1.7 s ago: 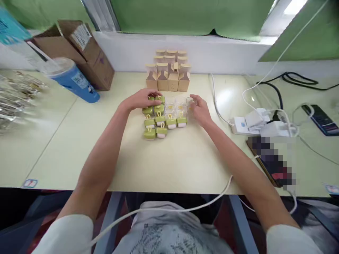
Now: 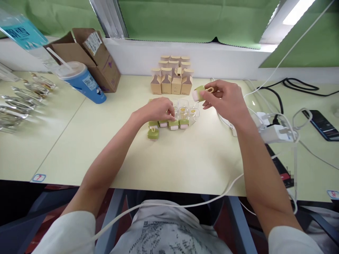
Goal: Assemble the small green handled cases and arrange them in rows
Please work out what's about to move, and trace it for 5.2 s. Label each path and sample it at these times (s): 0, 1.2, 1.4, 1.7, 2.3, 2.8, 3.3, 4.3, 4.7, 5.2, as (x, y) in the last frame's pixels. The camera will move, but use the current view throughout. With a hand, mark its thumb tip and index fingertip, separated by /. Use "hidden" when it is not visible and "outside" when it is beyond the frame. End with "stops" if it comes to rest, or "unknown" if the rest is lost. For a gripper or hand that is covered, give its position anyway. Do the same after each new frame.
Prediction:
green lid with loop handle and white insert: (199, 94) (202, 83) (205, 83) (202, 89) (197, 88) (193, 94) (184, 86) (186, 88) (186, 90) (186, 92)
clear case with yellow smiley: (174, 114) (174, 101) (176, 90) (178, 89) (178, 97) (179, 99) (181, 96) (182, 98) (184, 97) (184, 99)
left hand: (174, 119)/(172, 120) (175, 96)/(171, 99) (175, 77)/(173, 91) (178, 72)/(181, 88) (191, 109)/(187, 90) (192, 109)/(191, 95) (190, 101)/(185, 84) (188, 109)/(187, 81) (191, 107)/(187, 84) (191, 102)/(183, 93)
right hand: (198, 92)/(203, 90) (210, 68)/(199, 85) (213, 66)/(199, 84) (204, 71)/(194, 86) (193, 86)/(195, 80) (182, 101)/(191, 85) (176, 109)/(184, 77) (192, 91)/(185, 82) (193, 90)/(186, 87) (178, 110)/(183, 90)

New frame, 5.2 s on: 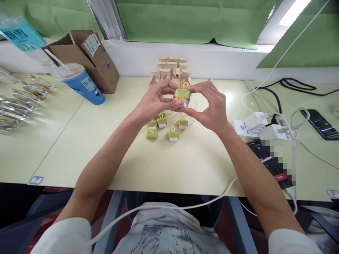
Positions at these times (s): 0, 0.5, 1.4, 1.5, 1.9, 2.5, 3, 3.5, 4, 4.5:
green lid with loop handle and white insert: (183, 93) (171, 104) (172, 112) stops
green lid with loop handle and white insert: (183, 123) (183, 123) (181, 126) (181, 125) (181, 124) (183, 126) (189, 107) (195, 86) (191, 88) (201, 76)
clear case with yellow smiley: (181, 100) (171, 108) (172, 116) stops
clear case with yellow smiley: hidden hidden (172, 103) (172, 103) (172, 103) (169, 79) (171, 81) (184, 91) (184, 94) (196, 85)
left hand: (188, 103)/(180, 94) (172, 113)/(174, 104) (168, 101)/(170, 102) (168, 100)/(170, 99) (174, 101)/(171, 101) (164, 75)/(167, 71) (182, 94)/(179, 72) (194, 105)/(194, 83) (198, 104)/(197, 81) (204, 99)/(201, 70)
right hand: (175, 111)/(180, 91) (192, 100)/(187, 91) (187, 126)/(180, 125) (186, 126)/(180, 125) (185, 129)/(181, 125) (185, 130)/(184, 123) (189, 116)/(183, 103) (187, 93)/(193, 80) (183, 93)/(190, 78) (186, 94)/(193, 71)

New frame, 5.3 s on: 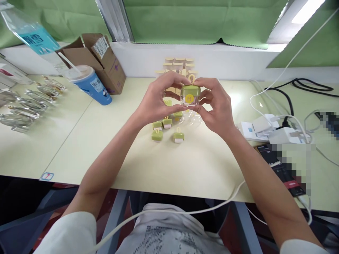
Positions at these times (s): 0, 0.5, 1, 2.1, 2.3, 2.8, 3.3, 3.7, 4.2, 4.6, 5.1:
green lid with loop handle and white insert: (191, 91) (190, 88) (189, 100) (186, 90) (181, 95) (182, 96) (183, 90) (179, 102) (178, 105) stops
clear case with yellow smiley: (190, 99) (190, 96) (189, 94) (186, 95) (181, 99) (182, 100) (183, 94) (179, 106) (178, 109) hidden hidden
left hand: (193, 110)/(191, 87) (194, 101)/(185, 82) (188, 73)/(187, 101) (163, 101)/(162, 92) (160, 103)/(156, 98) (161, 106)/(158, 100) (161, 107)/(159, 103) (160, 106)/(157, 101) (160, 106)/(157, 101) (175, 112)/(174, 92) (177, 118)/(179, 101)
right hand: (187, 108)/(189, 86) (186, 105)/(189, 80) (194, 99)/(186, 89) (182, 100)/(185, 88) (177, 102)/(180, 93) (178, 105)/(181, 95) (178, 100)/(182, 89) (178, 109)/(178, 100) (184, 103)/(186, 99) (189, 103)/(180, 99) (188, 104)/(185, 104)

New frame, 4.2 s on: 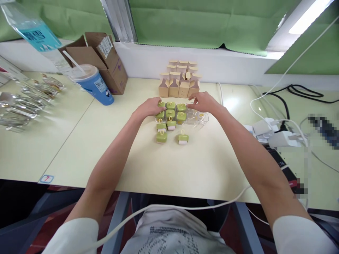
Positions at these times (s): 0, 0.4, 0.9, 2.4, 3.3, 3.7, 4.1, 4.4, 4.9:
green lid with loop handle and white insert: (183, 139) (183, 139) (183, 139) (183, 139) (184, 140) (224, 93) (224, 88) (219, 89) (214, 95)
clear case with yellow smiley: (191, 117) (191, 117) (191, 117) (191, 117) (191, 117) (193, 117) (203, 106) (192, 101) (196, 108)
left hand: (164, 108)/(161, 102) (180, 113)/(178, 94) (182, 119)/(183, 103) (181, 119)/(186, 107) (184, 108)/(187, 107) (186, 120)/(186, 124) (202, 107)/(194, 108) (203, 102)/(193, 104) (205, 117)/(202, 102)
right hand: (188, 105)/(189, 101) (193, 105)/(184, 101) (191, 106)/(188, 106) (197, 123)/(198, 103) (186, 146)/(178, 141) (235, 82)/(225, 87) (234, 79)/(231, 79) (227, 83)/(227, 82) (216, 107)/(219, 87)

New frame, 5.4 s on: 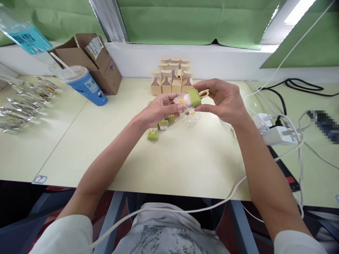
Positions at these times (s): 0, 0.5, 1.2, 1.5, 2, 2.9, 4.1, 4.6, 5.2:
green lid with loop handle and white insert: (193, 99) (190, 100) (183, 100) (192, 85) (187, 91) (183, 111) stops
clear case with yellow smiley: (181, 103) (181, 105) (182, 107) (189, 93) (186, 98) (182, 116) stops
clear case with yellow smiley: hidden hidden hidden hidden hidden hidden (195, 105) (175, 101) (164, 91)
left hand: (191, 108)/(188, 106) (188, 107)/(189, 105) (191, 101)/(192, 95) (192, 108)/(187, 83) (188, 109)/(183, 88) (159, 105)/(152, 101) (159, 105)/(153, 106) (185, 109)/(186, 87) (171, 101)/(171, 81)
right hand: (192, 112)/(197, 87) (188, 113)/(194, 88) (177, 123)/(174, 97) (180, 109)/(190, 82) (179, 111)/(188, 89) (183, 120)/(183, 111) (199, 107)/(195, 106) (185, 99)/(181, 94) (168, 132)/(162, 122)

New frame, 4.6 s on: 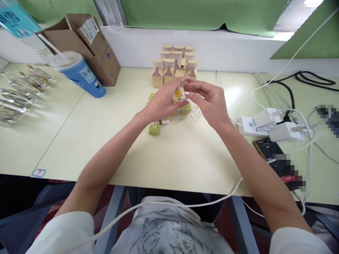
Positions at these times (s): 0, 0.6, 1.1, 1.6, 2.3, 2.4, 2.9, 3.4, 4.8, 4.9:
green lid with loop handle and white insert: (165, 121) (165, 121) (172, 129) (175, 130) (204, 92) (204, 90) (199, 87) (195, 80) (178, 81) (175, 83)
clear case with yellow smiley: (179, 93) (167, 83) (168, 85) (168, 86) (172, 92) (176, 94) (184, 92) (183, 82) (174, 89) (171, 90)
left hand: (189, 103)/(191, 78) (174, 93)/(174, 72) (177, 95)/(176, 74) (177, 95)/(176, 76) (187, 102)/(182, 82) (191, 105)/(186, 84) (196, 106)/(192, 80) (200, 89)/(187, 72) (185, 91)/(179, 81) (184, 93)/(175, 81)
right hand: (189, 91)/(185, 86) (170, 127)/(164, 117) (173, 135)/(168, 128) (182, 129)/(172, 129) (207, 95)/(194, 82) (207, 97)/(196, 81) (196, 93)/(196, 79) (199, 81)/(193, 70) (193, 92)/(188, 100) (192, 92)/(188, 105)

